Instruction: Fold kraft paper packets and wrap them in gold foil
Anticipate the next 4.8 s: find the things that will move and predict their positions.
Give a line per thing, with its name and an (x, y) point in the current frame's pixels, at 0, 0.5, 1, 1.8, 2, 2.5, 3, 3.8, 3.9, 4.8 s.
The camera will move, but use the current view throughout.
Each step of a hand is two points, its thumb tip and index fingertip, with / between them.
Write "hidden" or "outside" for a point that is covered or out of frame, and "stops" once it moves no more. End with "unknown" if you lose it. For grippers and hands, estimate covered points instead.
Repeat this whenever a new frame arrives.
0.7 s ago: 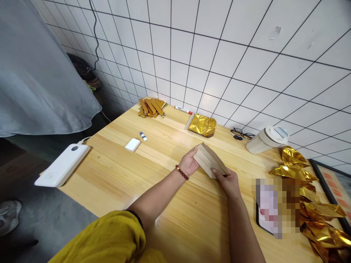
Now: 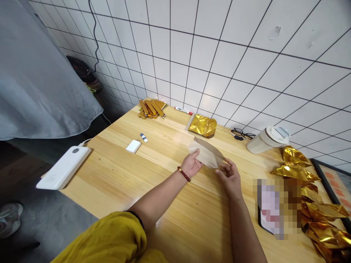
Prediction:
left hand: (201, 149)/(204, 147) (200, 148)/(205, 147) (204, 151)/(205, 147) (210, 158)/(211, 155) (211, 158)/(211, 154) (211, 158)/(213, 156) (203, 150)/(208, 148) (196, 146)/(203, 144) (197, 147)/(203, 145) (196, 146)/(206, 145)
right hand: (216, 169)/(221, 165) (215, 168)/(215, 165) (224, 165)/(223, 165) (219, 166)/(219, 165) (219, 167)/(221, 162) (217, 167)/(217, 164) (218, 167)/(219, 169) (220, 166)/(229, 159) (221, 166)/(231, 159) (215, 170)/(214, 167)

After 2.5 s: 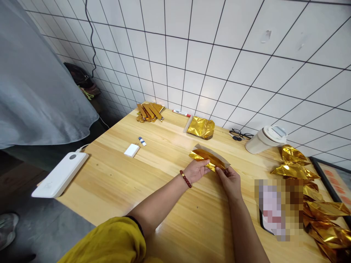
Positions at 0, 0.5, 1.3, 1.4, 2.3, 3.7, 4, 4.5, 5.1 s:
left hand: (210, 160)/(212, 158) (202, 152)/(206, 149) (195, 148)/(202, 146) (196, 149)/(202, 147) (195, 148)/(205, 147) (213, 162)/(213, 158) (205, 154)/(207, 151) (207, 156)/(205, 155) (197, 164)/(191, 152)
right hand: (216, 168)/(217, 165) (217, 169)/(218, 171) (219, 168)/(228, 160) (220, 168)/(230, 160) (215, 171)/(213, 168) (217, 169)/(217, 165) (217, 168)/(217, 166) (223, 166)/(221, 166) (220, 169)/(219, 164)

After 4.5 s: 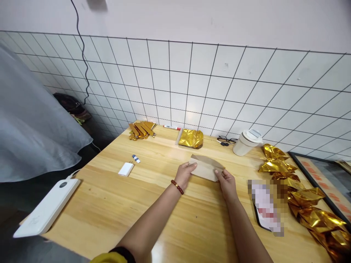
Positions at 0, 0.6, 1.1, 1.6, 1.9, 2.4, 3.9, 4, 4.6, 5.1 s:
gold foil sheet with kraft paper backing: (206, 168) (202, 170) (201, 171) (199, 169) (198, 170) (198, 176) (201, 173) (201, 173) (202, 170) (192, 168)
left hand: (198, 164)/(198, 164) (191, 172)/(184, 162) (191, 178)/(193, 163) (189, 171)/(186, 154) (191, 174)/(192, 165) (193, 176)/(193, 170) (191, 173)/(191, 173) (191, 173)/(190, 173) (182, 165)/(193, 165) (187, 165)/(190, 161)
right hand: (215, 171)/(214, 172) (212, 174)/(212, 171) (212, 173)/(215, 163) (212, 173)/(216, 162) (210, 175)/(213, 162) (205, 179)/(205, 182) (210, 177)/(206, 178) (210, 177)/(206, 178) (214, 176)/(210, 174) (210, 176)/(207, 167)

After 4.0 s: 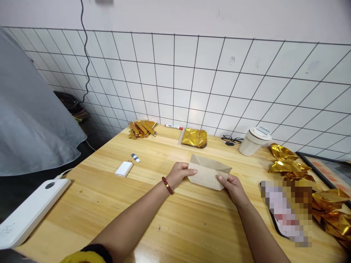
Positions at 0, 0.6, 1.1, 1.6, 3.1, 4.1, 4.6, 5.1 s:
gold foil sheet with kraft paper backing: (208, 172) (208, 169) (197, 166) (200, 166) (206, 174) (208, 177) (209, 177) (197, 164)
left hand: (198, 171)/(196, 172) (188, 162)/(199, 163) (192, 162)/(195, 159) (195, 166)/(198, 161) (198, 174)/(201, 170) (200, 174)/(200, 169) (195, 166)/(195, 162) (194, 165)/(198, 161)
right hand: (218, 176)/(213, 178) (222, 176)/(217, 173) (218, 176)/(215, 165) (210, 179)/(209, 179) (216, 177)/(215, 179) (218, 178)/(215, 170) (223, 177)/(221, 172) (209, 183)/(204, 178)

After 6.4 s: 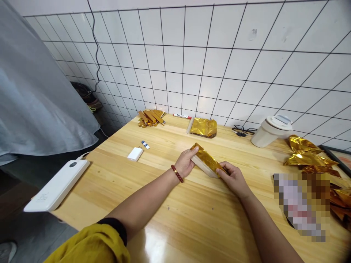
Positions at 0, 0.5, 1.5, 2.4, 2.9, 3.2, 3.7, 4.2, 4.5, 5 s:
gold foil sheet with kraft paper backing: (206, 160) (205, 158) (210, 158) (213, 153) (212, 155) (213, 157) (207, 156) (209, 156) (213, 156) (232, 154)
left hand: (200, 147)/(202, 150) (209, 157)/(207, 154) (221, 160)/(217, 154) (213, 154)/(215, 155) (217, 158)/(215, 156) (216, 155)/(217, 154) (216, 157)/(211, 153) (221, 161)/(216, 157) (225, 164)/(221, 161) (225, 162)/(218, 164)
right hand: (215, 169)/(215, 171) (218, 166)/(214, 164) (224, 163)/(220, 163) (224, 165)/(224, 155) (221, 165)/(220, 159) (218, 166)/(219, 163) (224, 164)/(222, 163) (222, 165)/(222, 163) (222, 166)/(223, 167) (225, 165)/(225, 166)

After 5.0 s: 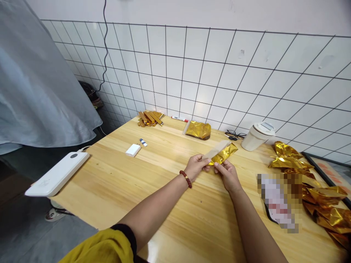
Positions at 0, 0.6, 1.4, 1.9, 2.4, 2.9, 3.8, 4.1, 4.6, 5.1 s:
gold foil sheet with kraft paper backing: (220, 153) (222, 156) (210, 158) (209, 157) (208, 158) (206, 158) (208, 162) stops
left hand: (214, 160)/(209, 162) (214, 161)/(210, 161) (201, 150)/(203, 151) (200, 150)/(201, 151) (199, 151)/(201, 151) (201, 150)/(201, 152) (204, 157)/(204, 152) (204, 155)/(204, 151) (200, 153)/(203, 149) (202, 156)/(201, 149)
right hand: (214, 163)/(215, 164) (216, 162)/(218, 167) (221, 160)/(220, 156) (218, 163)/(219, 152) (218, 164)/(218, 158) (216, 165)/(217, 163) (215, 166)/(215, 161) stops

